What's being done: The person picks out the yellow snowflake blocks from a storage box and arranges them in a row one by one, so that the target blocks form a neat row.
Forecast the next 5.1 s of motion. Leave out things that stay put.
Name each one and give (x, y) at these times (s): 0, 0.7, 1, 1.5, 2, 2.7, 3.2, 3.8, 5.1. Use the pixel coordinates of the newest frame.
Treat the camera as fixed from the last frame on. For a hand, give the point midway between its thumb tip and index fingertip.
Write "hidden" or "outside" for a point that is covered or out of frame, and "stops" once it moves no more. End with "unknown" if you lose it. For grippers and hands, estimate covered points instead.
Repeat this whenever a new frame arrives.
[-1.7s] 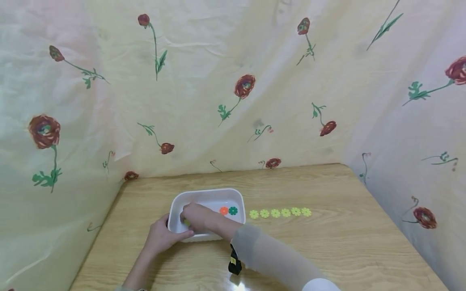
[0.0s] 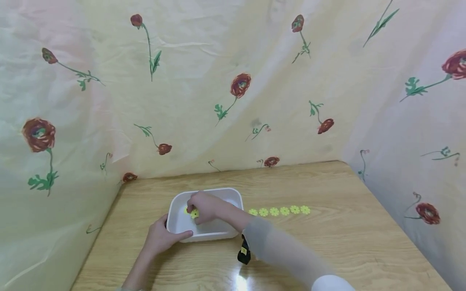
yellow snowflake block: (194, 213) (211, 200) (217, 195) (235, 189) (246, 186) (264, 183) (281, 186) (299, 192) (315, 200)
right hand: (202, 216) (216, 205) (223, 199) (239, 192) (251, 189) (270, 185) (286, 188) (304, 194) (319, 202)

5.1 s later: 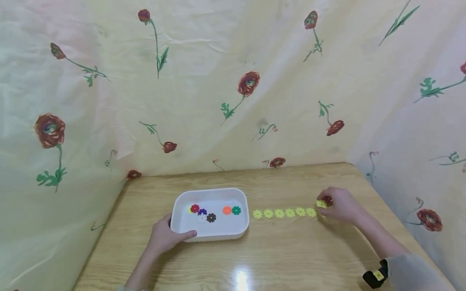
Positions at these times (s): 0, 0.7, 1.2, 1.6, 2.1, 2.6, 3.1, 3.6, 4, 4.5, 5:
yellow snowflake block: (321, 204) (324, 208) (324, 209) (324, 210) stops
right hand: (326, 206) (329, 210) (329, 212) (330, 213) (330, 214) (330, 215) (330, 215) (327, 203) (320, 195) (304, 190) (277, 183)

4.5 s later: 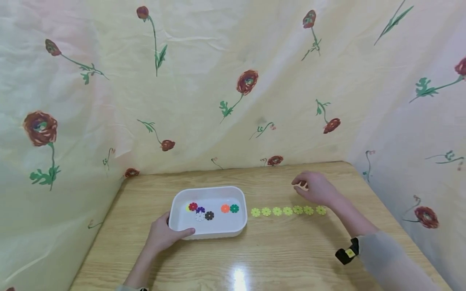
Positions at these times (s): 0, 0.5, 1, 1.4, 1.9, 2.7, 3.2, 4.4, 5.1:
right hand: (301, 188) (274, 181) (241, 184) (222, 188) (205, 196) (195, 211) (198, 213) (197, 216) (200, 209)

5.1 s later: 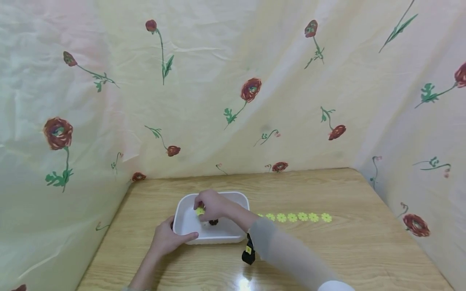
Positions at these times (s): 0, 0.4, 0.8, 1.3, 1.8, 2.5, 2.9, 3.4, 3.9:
yellow snowflake block: (199, 211) (218, 198) (244, 192) (256, 190) (266, 191) (285, 191) (298, 193) (313, 200) (324, 206)
right hand: (205, 213) (222, 202) (249, 195) (262, 192) (272, 193) (291, 193) (304, 195) (320, 202) (330, 209)

